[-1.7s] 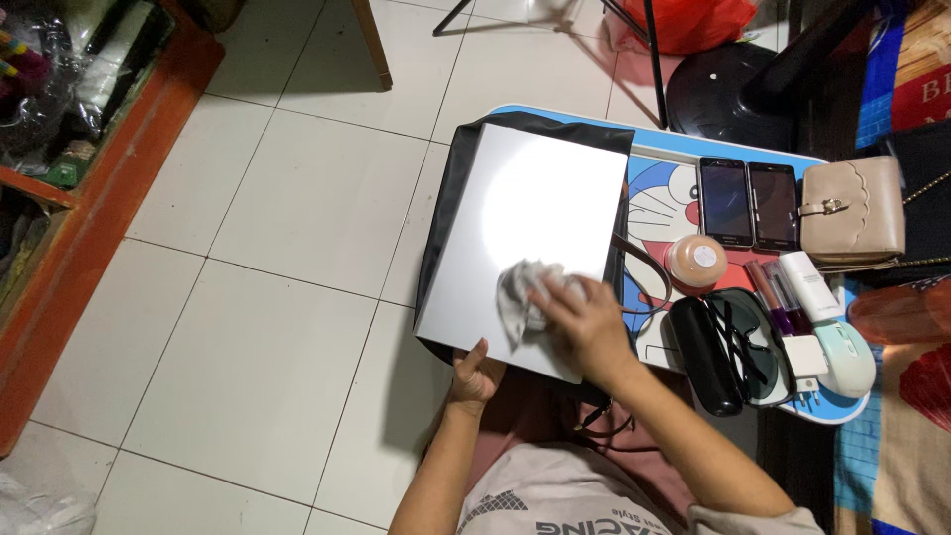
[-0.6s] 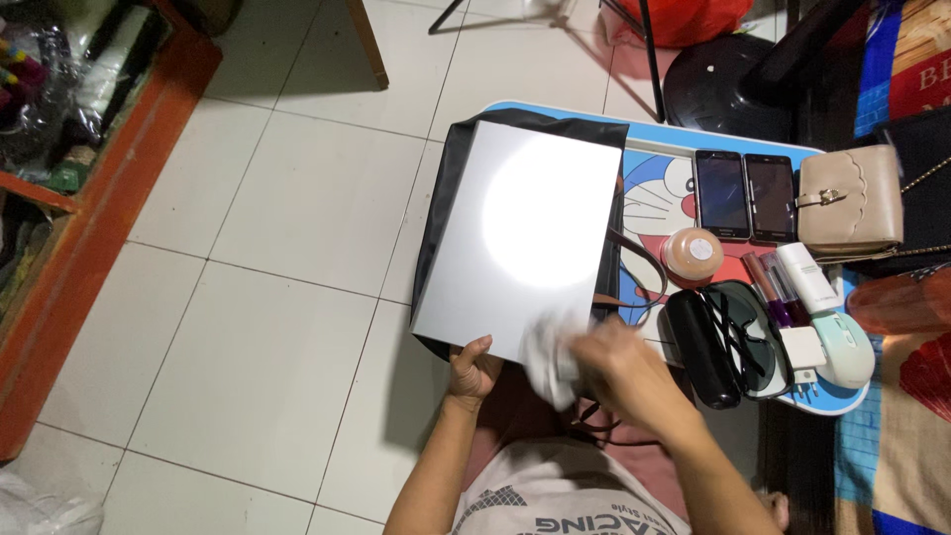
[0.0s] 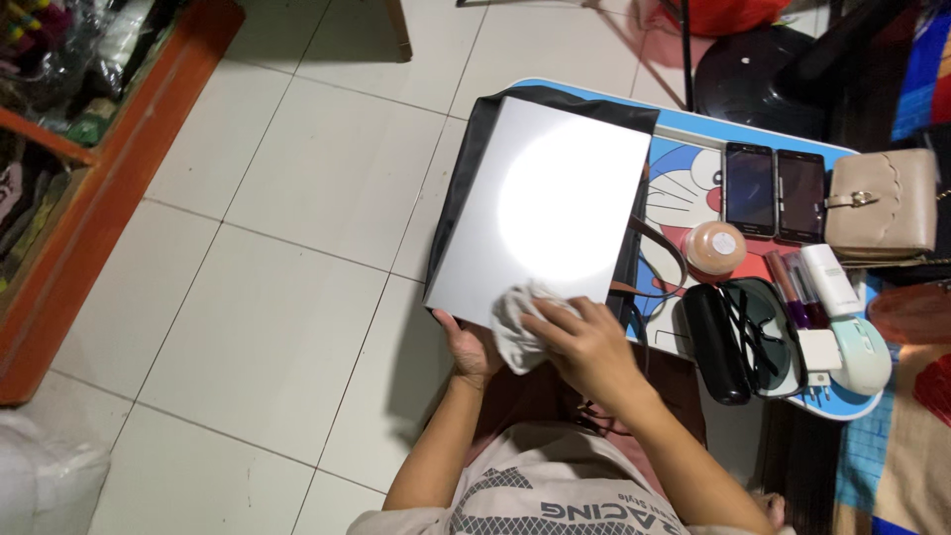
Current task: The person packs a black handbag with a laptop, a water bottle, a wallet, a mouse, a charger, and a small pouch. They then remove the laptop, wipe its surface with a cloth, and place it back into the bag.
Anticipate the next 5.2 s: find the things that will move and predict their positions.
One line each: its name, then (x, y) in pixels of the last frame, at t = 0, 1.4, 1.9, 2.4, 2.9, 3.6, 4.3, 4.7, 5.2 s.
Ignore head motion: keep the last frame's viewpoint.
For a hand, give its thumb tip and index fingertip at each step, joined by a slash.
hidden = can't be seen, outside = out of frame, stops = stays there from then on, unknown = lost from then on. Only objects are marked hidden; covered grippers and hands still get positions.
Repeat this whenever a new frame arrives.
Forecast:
silver laptop: (544, 220) (534, 240) (532, 243) (528, 241) (530, 237) (528, 238) (529, 244) (528, 236) (536, 225)
light grey cloth: (520, 324) (546, 165) (514, 198) (513, 255) (564, 133) (482, 129) (497, 130) (590, 186) (449, 318)
left hand: (436, 314)/(484, 279) (497, 320)/(495, 300) (493, 321)/(489, 293) (485, 317)/(487, 295) (489, 316)/(483, 289) (491, 317)/(490, 298) (490, 324)/(486, 297) (487, 321)/(485, 292) (425, 322)/(472, 287)
right hand: (544, 348)/(527, 316) (566, 187)/(555, 158) (515, 218)/(518, 214) (530, 277)/(521, 247) (578, 161)/(580, 129) (500, 148)/(483, 131) (519, 131)/(506, 115) (602, 217)/(604, 178) (473, 339)/(448, 330)

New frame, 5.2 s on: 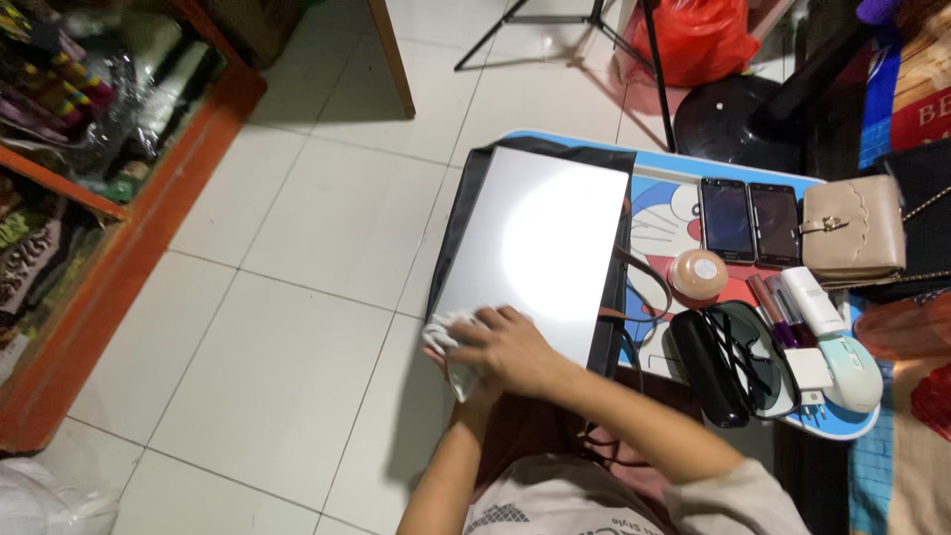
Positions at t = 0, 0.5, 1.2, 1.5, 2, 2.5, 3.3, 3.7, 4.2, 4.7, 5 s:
silver laptop: (533, 259) (531, 267) (525, 264) (531, 266) (539, 269) (553, 266) (589, 296) (585, 289) (589, 253) (599, 248) (606, 250)
light grey cloth: (452, 345) (474, 255) (621, 361) (622, 367) (618, 364) (639, 346) (683, 394) (678, 383) (651, 307) hidden hidden
left hand: (429, 354)/(474, 320) (442, 342)/(482, 309) (470, 325)/(487, 311) (478, 330)/(497, 314) (489, 341)/(504, 332) (522, 338)/(544, 305) (556, 368)/(587, 343) (545, 353)/(583, 322) (577, 310)/(616, 271) (596, 305)/(622, 261) (602, 320)/(617, 269)
right hand: (474, 366)/(450, 356) (501, 255)/(498, 254) (628, 362)/(624, 334) (633, 371)/(619, 349) (604, 348)/(590, 332) (622, 336)/(611, 322) (667, 387)/(649, 370) (696, 356)/(656, 336) (623, 274)/(605, 254) (584, 227)/(563, 206) (600, 260)/(569, 238)

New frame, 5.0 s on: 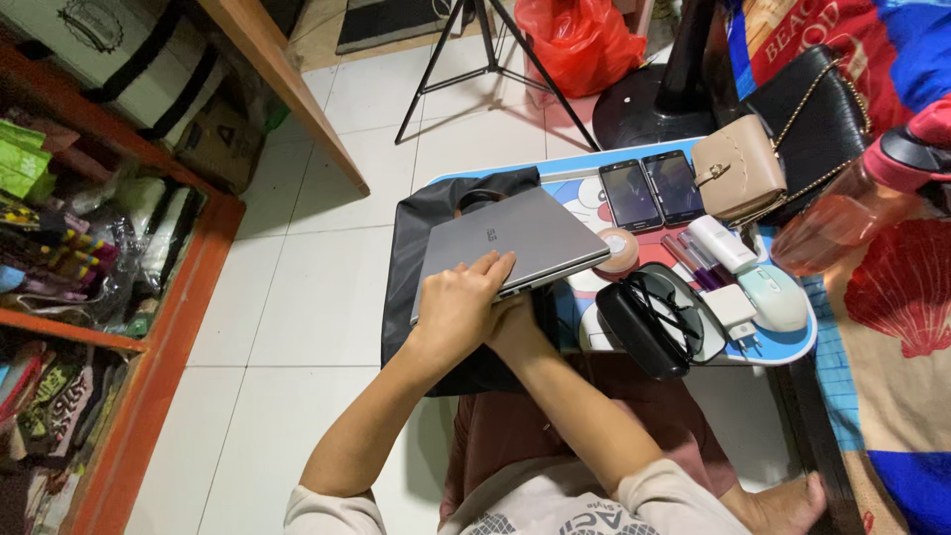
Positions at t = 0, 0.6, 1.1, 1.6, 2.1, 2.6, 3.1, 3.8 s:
silver laptop: (505, 244) (511, 276) (515, 282) (507, 291) (491, 285) (490, 293) (501, 288) (498, 288)
light grey cloth: hidden hidden (603, 401) (604, 407) (623, 342) (473, 234) (477, 265) (418, 327)
left hand: (512, 303)/(508, 256) (532, 378)/(515, 320) (504, 392)/(488, 356) (461, 389)/(435, 365) (449, 395)/(434, 380) (456, 399)/(442, 384) (441, 403)/(446, 384) (417, 413)/(441, 384)
right hand: (512, 254)/(479, 244) (539, 329)/(508, 330) (635, 339)/(599, 336) (609, 355)/(591, 353) (618, 350)/(619, 320) (482, 258)/(464, 230) (497, 291)/(475, 279) (441, 359)/(409, 352)

